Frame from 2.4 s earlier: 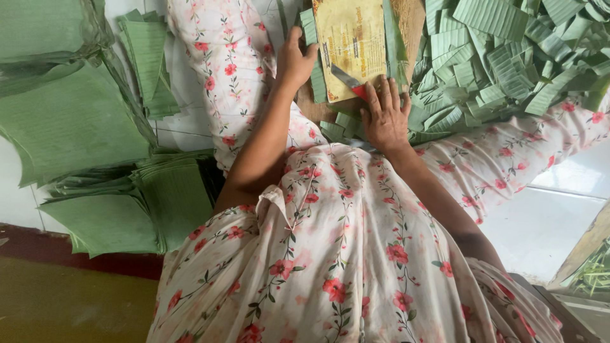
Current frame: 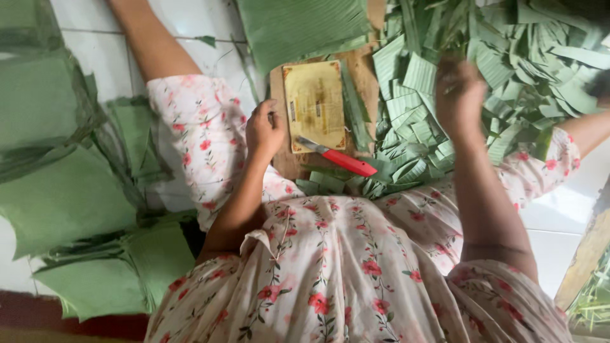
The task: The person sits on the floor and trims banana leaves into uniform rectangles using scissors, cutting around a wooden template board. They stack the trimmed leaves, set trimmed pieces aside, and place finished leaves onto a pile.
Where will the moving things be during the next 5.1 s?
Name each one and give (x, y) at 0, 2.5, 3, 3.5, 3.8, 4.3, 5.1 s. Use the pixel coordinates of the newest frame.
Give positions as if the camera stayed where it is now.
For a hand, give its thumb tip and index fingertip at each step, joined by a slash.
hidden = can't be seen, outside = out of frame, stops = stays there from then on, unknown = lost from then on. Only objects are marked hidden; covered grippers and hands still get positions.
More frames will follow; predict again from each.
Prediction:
thick stack of banana leaf sheets: (24, 24) (24, 24) (39, 62) (59, 113) (218, 135) (232, 159) (333, 146)
right hand: (451, 74)/(445, 63) (301, 111)/(299, 105) (296, 115)/(295, 104) (289, 100)/(284, 96) (279, 103)/(260, 104) (267, 165)/(276, 147) (355, 160)/(365, 156)

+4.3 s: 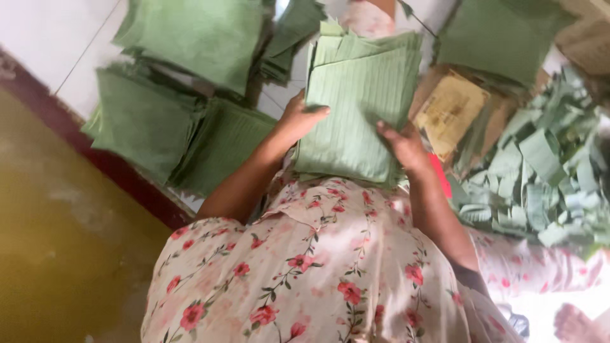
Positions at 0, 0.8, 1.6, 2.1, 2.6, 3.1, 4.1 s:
thick stack of banana leaf sheets: (357, 105) (441, 151) (499, 128) (501, 128) (496, 124) (480, 126) (477, 131)
left hand: (330, 111)/(327, 96) (416, 142)/(421, 125) (451, 113)/(462, 95) (451, 118)/(475, 77) (438, 119)/(456, 92) (433, 123)/(453, 96) (437, 119)/(453, 99)
right hand: (385, 128)/(390, 123) (451, 174)/(452, 178) (484, 153)/(502, 139) (482, 149)/(492, 139) (511, 162)/(564, 133) (471, 171)/(506, 162) (416, 173)/(473, 171)

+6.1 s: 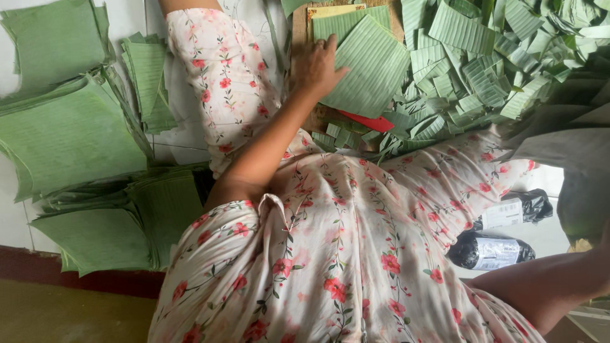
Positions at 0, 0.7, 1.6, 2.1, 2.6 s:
thick stack of banana leaf sheets: hidden (540, 111) outside outside outside
small banana leaf sheet: (367, 67) (354, 58) (326, 48) stops
left hand: (344, 66)/(330, 29) (345, 42)/(335, 24) outside outside outside

